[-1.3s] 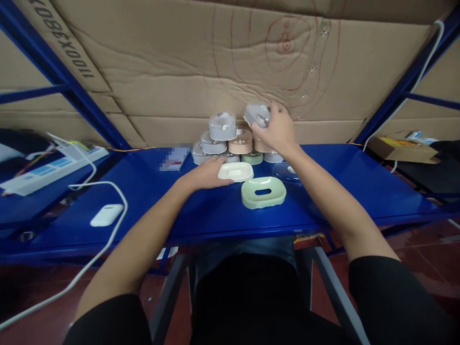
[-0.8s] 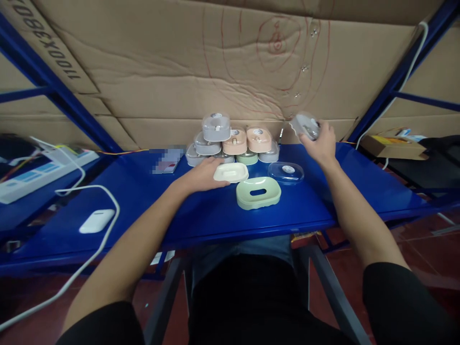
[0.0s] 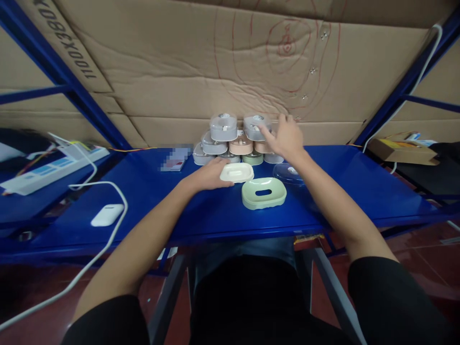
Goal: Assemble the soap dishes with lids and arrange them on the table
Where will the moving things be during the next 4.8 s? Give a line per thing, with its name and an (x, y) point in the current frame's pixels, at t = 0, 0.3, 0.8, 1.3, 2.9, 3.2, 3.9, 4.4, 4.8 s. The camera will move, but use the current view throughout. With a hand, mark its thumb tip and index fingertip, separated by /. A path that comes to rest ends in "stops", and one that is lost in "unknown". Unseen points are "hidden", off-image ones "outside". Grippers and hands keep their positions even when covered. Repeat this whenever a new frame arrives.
green soap dish body: (264, 194) (264, 194) (264, 194) (259, 195) (259, 185) (271, 172) (292, 152) stops
clear plastic lid: (287, 172) (289, 172) (266, 178) (261, 187) (261, 179) (273, 166) (292, 147) stops
left hand: (233, 185)/(233, 168) (233, 185)/(232, 167) (233, 185)/(233, 171) (234, 185)/(234, 171) (254, 198)/(254, 168) (249, 192)/(250, 170) stops
right hand: (259, 125)/(274, 119) (286, 182)/(284, 166) (268, 195)/(255, 169) (264, 206)/(250, 179) unknown

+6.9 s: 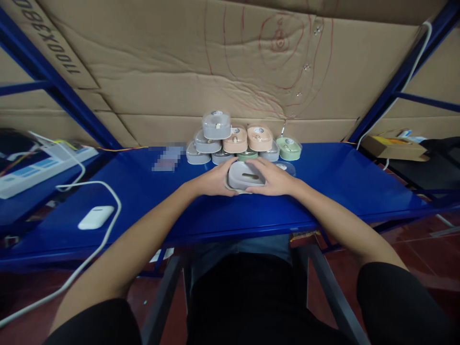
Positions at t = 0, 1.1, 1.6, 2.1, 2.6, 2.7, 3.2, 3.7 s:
grey soap dish body: (246, 176) (253, 193) (248, 195) stops
clear plastic lid: (285, 169) (275, 161) (250, 186) (247, 186) stops
left hand: (238, 195)/(241, 158) (225, 186)/(229, 158) (226, 185)/(231, 164) (226, 186)/(231, 163) (225, 185)/(231, 162) (225, 186)/(230, 163) (226, 185)/(230, 165) (226, 185)/(230, 166)
right hand: (245, 193)/(241, 162) (272, 177)/(271, 157) (252, 205)/(240, 176) (248, 205)/(238, 175) (247, 206)/(236, 178) (247, 206)/(235, 178) (245, 209)/(234, 179) (250, 207)/(237, 178)

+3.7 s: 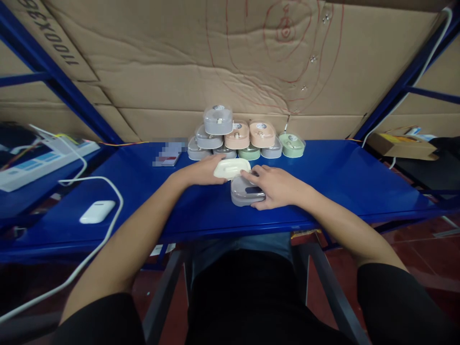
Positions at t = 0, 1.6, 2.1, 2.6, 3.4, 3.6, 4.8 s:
grey soap dish body: (247, 193) (263, 179) (325, 155) (310, 147) (314, 146) stops
clear plastic lid: (247, 185) (263, 173) (325, 149) (310, 141) (314, 140) stops
peach soap dish body: (263, 137) (263, 137) (263, 137) (263, 137) (263, 135) (273, 136) (237, 173)
clear plastic lid: (263, 129) (263, 129) (263, 129) (263, 129) (265, 129) (276, 130) (276, 168)
left hand: (227, 182)/(231, 163) (248, 191)/(247, 159) (245, 188)/(246, 162) (245, 188)/(246, 163) (245, 188)/(248, 163) (245, 185)/(244, 159) (229, 189)/(234, 156)
right hand: (252, 205)/(239, 174) (274, 196)/(260, 163) (313, 162)/(332, 149) (305, 155)/(319, 137) (259, 141)/(272, 130) (275, 144)/(281, 130) (279, 183)/(273, 157)

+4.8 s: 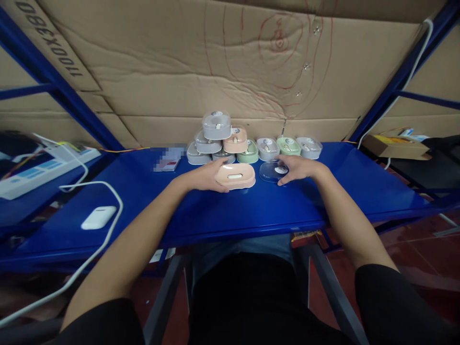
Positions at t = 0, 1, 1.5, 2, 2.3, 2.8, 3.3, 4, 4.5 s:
peach soap dish body: (236, 176) (257, 184) (259, 190) (259, 190) (259, 190) (256, 190) (254, 190) (251, 190) (255, 179)
clear plastic lid: (274, 171) hidden hidden (290, 165) (266, 171) (258, 182) (257, 183) (254, 182) (257, 173)
cream soap dish tray: hidden (230, 174) (231, 172) (231, 171) (230, 171) (231, 172) (231, 172) (231, 171) (253, 195)
left hand: (229, 192)/(233, 160) (227, 189)/(228, 157) (225, 186)/(227, 157) (226, 186)/(229, 160) (225, 185)/(231, 162) (226, 185)/(230, 164) (225, 186)/(233, 164) (225, 184)/(231, 166) (248, 200)/(249, 163)
right hand: (278, 186)/(271, 160) (257, 199)/(246, 164) (259, 187)/(251, 162) (282, 176)/(282, 159) (265, 188)/(255, 161) (257, 199)/(248, 175) (257, 201)/(248, 177) (256, 205)/(244, 175) (257, 194)/(248, 158)

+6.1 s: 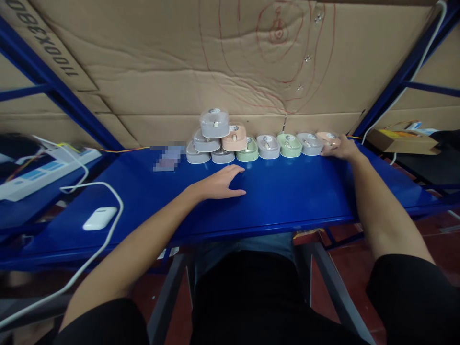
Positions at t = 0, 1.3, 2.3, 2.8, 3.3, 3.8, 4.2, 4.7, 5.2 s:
grey soap dish body: (268, 149) (266, 157) (239, 175) (242, 178) (252, 173) (254, 189) (256, 188) (252, 189) (248, 189)
clear plastic lid: (268, 142) (266, 150) (269, 157) (267, 163) (268, 163) (270, 163) (271, 163) (253, 182) (249, 182)
left hand: (245, 193)/(246, 173) (245, 193)/(246, 177) (235, 192)/(236, 159) (237, 195)/(239, 158) (235, 192)/(239, 157) (224, 186)/(229, 160) (225, 186)/(230, 161) (229, 185)/(233, 168) (230, 185)/(234, 171)

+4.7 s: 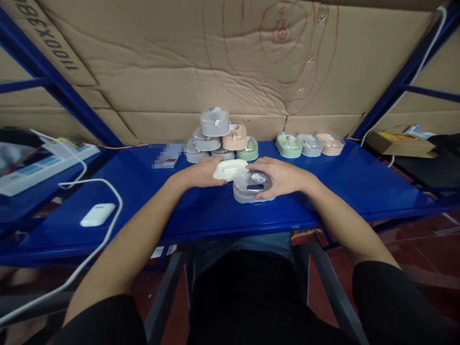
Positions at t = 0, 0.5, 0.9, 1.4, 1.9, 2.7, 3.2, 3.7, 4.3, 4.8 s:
grey soap dish body: (252, 189) (248, 189) (246, 189) (243, 190) (244, 189) (245, 191) (258, 190) (254, 180) (258, 175) (280, 174)
clear plastic lid: (253, 181) (249, 181) (247, 183) (244, 183) (245, 182) (245, 183) (259, 183) (255, 174) (259, 169) (281, 167)
left hand: (229, 184)/(233, 167) (229, 184)/(234, 170) (227, 182)/(233, 170) (228, 182)/(232, 170) (231, 195)/(236, 165) (232, 196)/(235, 167) (231, 186)/(230, 158) (251, 197)/(250, 157) (245, 184)/(243, 159) (243, 183)/(243, 168)
right hand: (255, 200)/(242, 172) (252, 201)/(238, 173) (251, 200)/(235, 173) (245, 202)/(233, 174) (245, 202)/(234, 173) (245, 204)/(233, 175) (264, 205)/(246, 171) (257, 194)/(245, 157) (254, 187)/(258, 159) (279, 175)/(296, 172)

